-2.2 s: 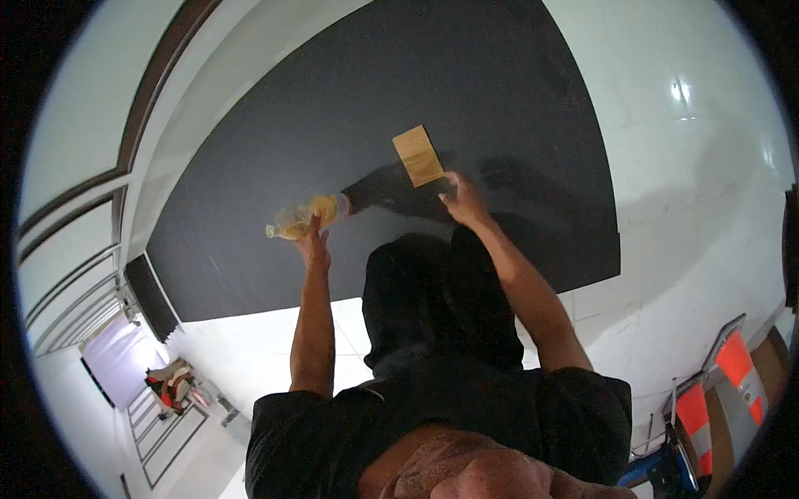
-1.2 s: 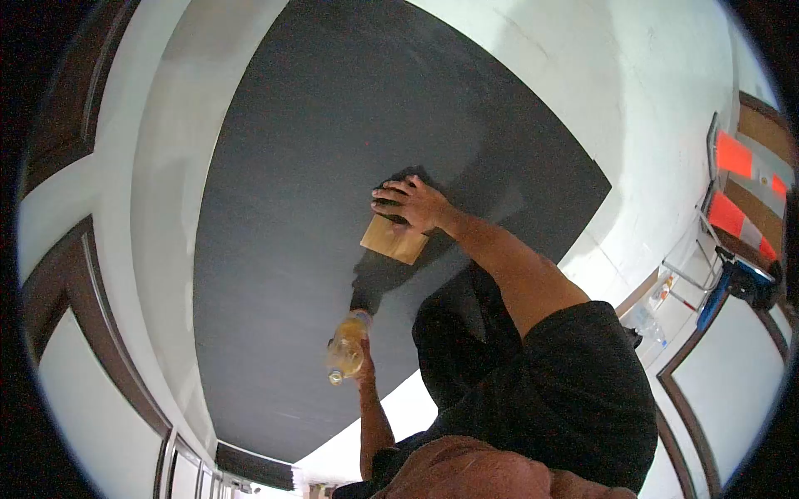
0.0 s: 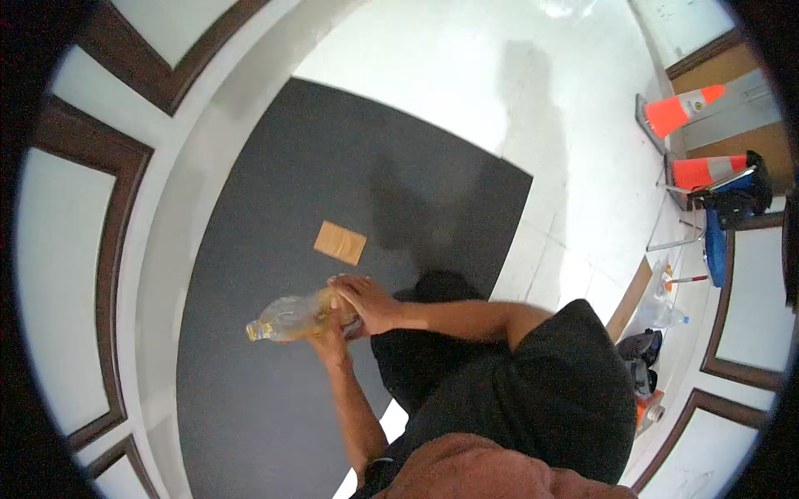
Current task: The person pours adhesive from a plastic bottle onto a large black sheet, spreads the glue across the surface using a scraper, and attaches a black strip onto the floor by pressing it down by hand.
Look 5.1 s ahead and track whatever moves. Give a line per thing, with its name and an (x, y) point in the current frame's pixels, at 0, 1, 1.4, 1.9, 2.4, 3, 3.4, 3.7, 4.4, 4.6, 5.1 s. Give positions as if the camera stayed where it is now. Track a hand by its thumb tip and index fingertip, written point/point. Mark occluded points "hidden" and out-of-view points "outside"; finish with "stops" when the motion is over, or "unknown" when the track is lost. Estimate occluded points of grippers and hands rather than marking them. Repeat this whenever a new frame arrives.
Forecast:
plastic bottle of yellow adhesive: (303, 316) (498, 193) (478, 180) (496, 158) (501, 160) (457, 235) (387, 235) (325, 230) (304, 230) (307, 232) (260, 290)
flat wood-patterned scraper: (340, 242) (340, 242) (340, 242) (340, 242) (340, 242) (340, 242) (340, 242) (340, 242) (371, 258) (382, 205) (434, 201)
left hand: (334, 305)/(319, 300) (380, 409)/(382, 413) (392, 392)/(394, 395) (378, 391)/(376, 396) (365, 364)/(355, 368) (414, 273)/(396, 266) (410, 247)/(380, 225) (342, 245)/(319, 224) (313, 247)/(296, 225) (314, 250)/(299, 224) (269, 288)/(248, 288)
right hand: (349, 337)/(332, 279) (527, 213)/(512, 170) (509, 185)/(496, 153) (510, 167)/(518, 135) (524, 172)/(531, 139) (473, 245)/(457, 243) (387, 276)/(382, 256) (363, 270)/(371, 246) (369, 267)/(374, 268) (385, 212)/(389, 210) (444, 215)/(447, 210)

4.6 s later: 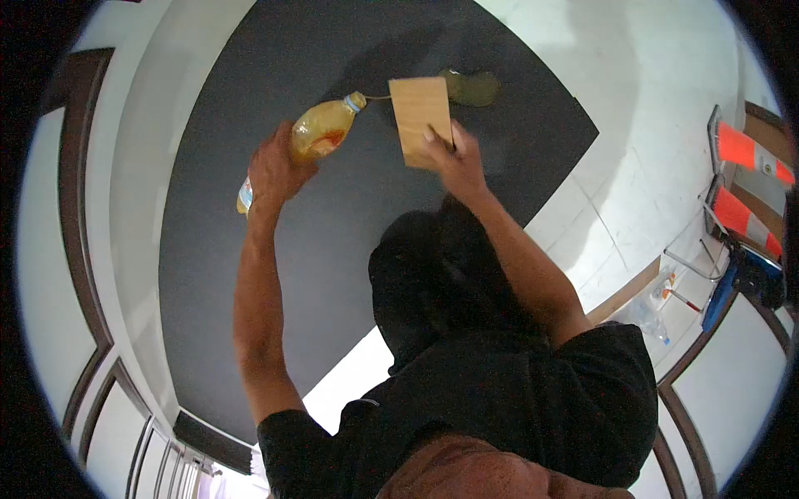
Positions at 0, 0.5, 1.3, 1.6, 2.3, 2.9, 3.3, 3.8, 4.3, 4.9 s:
plastic bottle of yellow adhesive: (303, 142) (236, 215) (238, 278) stops
flat wood-patterned scraper: (421, 120) (486, 124) (534, 121) (546, 129) (555, 107) (544, 92) (459, 15) (489, 3) (449, 15) (424, 12)
left hand: (311, 162)/(294, 125) (248, 209)/(222, 205) (261, 260)/(240, 275) (322, 228)/(301, 256) (313, 107)/(274, 114) unknown
right hand: (425, 134)/(430, 129) (494, 146)/(498, 138) (552, 130)/(535, 119) (562, 149)/(551, 131) (547, 110)/(550, 109) (544, 101)/(547, 99) (480, 27)/(478, 20) (486, 14)/(495, 22) (447, 20)/(457, 22) (425, 24)/(431, 14)

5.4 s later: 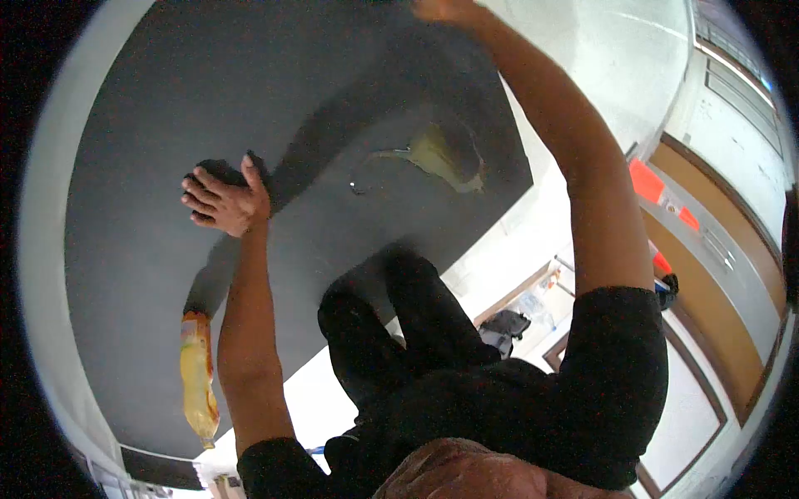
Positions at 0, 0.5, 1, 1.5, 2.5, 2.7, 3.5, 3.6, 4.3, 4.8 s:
flat wood-patterned scraper: (470, 118) (491, 164) (508, 164) (515, 150) (506, 94) (495, 77) (495, 142) (492, 152) (452, 215) (451, 221)
left hand: (251, 158)/(195, 169) (254, 160)/(199, 169) (365, 243)/(307, 236) unknown
right hand: outside (498, 179)/(487, 164) (511, 182)/(515, 166) (514, 172)/(523, 153) (498, 109)/(501, 101) (494, 86)/(495, 72) (503, 157)/(505, 141) (503, 172)/(502, 154) (462, 249)/(458, 231) (461, 241)/(458, 224)

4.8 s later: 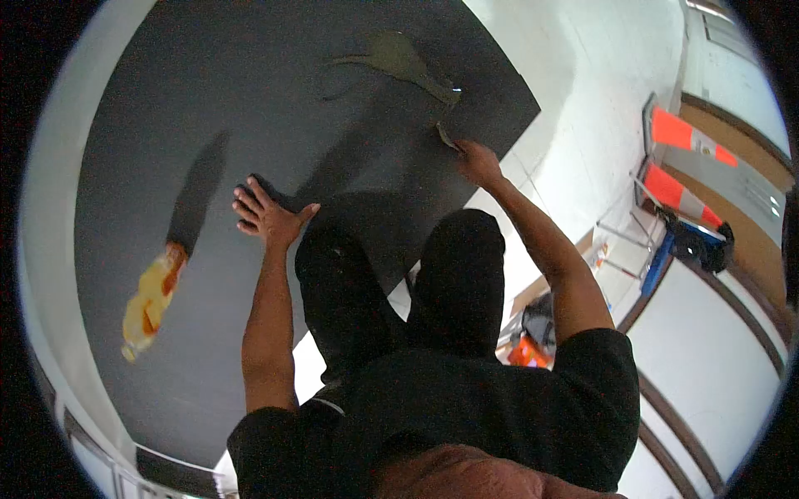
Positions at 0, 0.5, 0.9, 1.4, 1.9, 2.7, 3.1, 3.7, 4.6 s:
flat wood-patterned scraper: (447, 137) (454, 138) (451, 139) (456, 138) (453, 132) (346, 277) (354, 267) (427, 151) (346, 263)
left hand: (316, 207)/(249, 180) (317, 207)/(257, 184) (358, 310)/(319, 290) (353, 313)/(310, 299) (358, 318)/(317, 300) (350, 321)/(299, 319) (331, 323)/(286, 321) (262, 343)/(233, 335) (259, 333)/(210, 318)
right hand: (463, 159)/(456, 141) (467, 157)/(465, 145) (464, 153)/(461, 141) (457, 149)/(459, 138) (459, 141)/(461, 129) (361, 281)/(353, 268) (373, 273)/(366, 259) (438, 168)/(430, 149) (368, 283)/(359, 268)

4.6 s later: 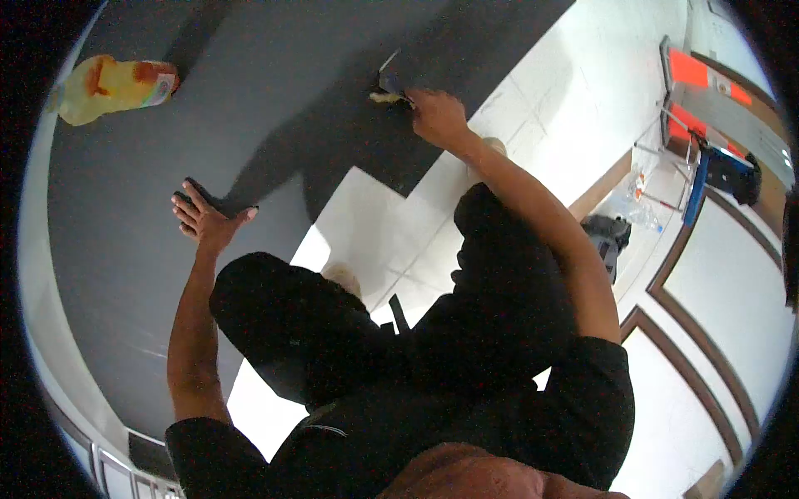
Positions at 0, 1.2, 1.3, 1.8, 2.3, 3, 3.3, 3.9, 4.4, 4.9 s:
plastic bottle of yellow adhesive: (115, 87) (115, 87) (115, 87) (115, 87) (115, 87) (91, 98) hidden (47, 178) stops
flat wood-patterned scraper: (392, 82) (357, 75) (373, 40) (429, 8) outside outside outside outside outside outside
left hand: (253, 212)/(186, 183) (239, 203)/(173, 175) (200, 177)/(136, 162) (182, 173)/(123, 162) (185, 172)/(136, 163) (120, 77)/(101, 77) unknown
right hand: (421, 110)/(409, 91) (340, 76)/(350, 65) (367, 40)/(368, 30) (423, 15)/(434, 16) outside outside outside outside outside outside

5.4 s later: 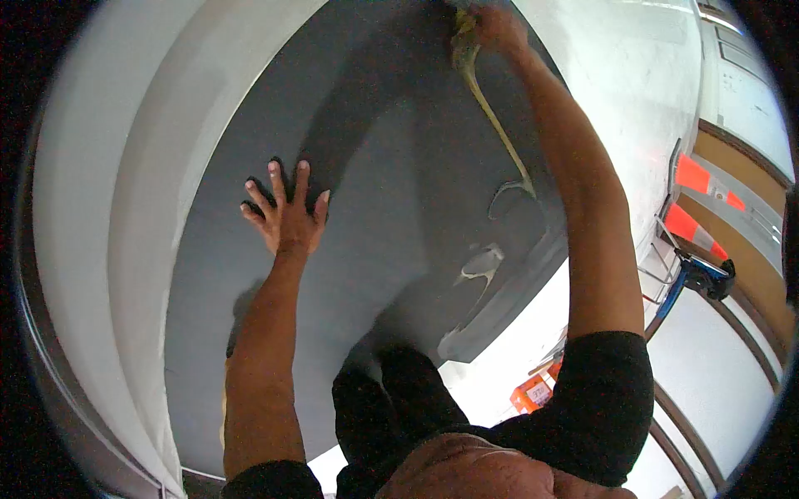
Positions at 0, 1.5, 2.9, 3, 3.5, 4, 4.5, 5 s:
flat wood-patterned scraper: (467, 21) outside outside (336, 4) (277, 62) (222, 143) (318, 139) (385, 243)
right hand: (472, 26)/(471, 16) outside (372, 1)/outside (357, 11)/outside (296, 77)/(298, 56) (238, 165)/(242, 137) (331, 173)/(304, 152) (408, 259)/(404, 243)

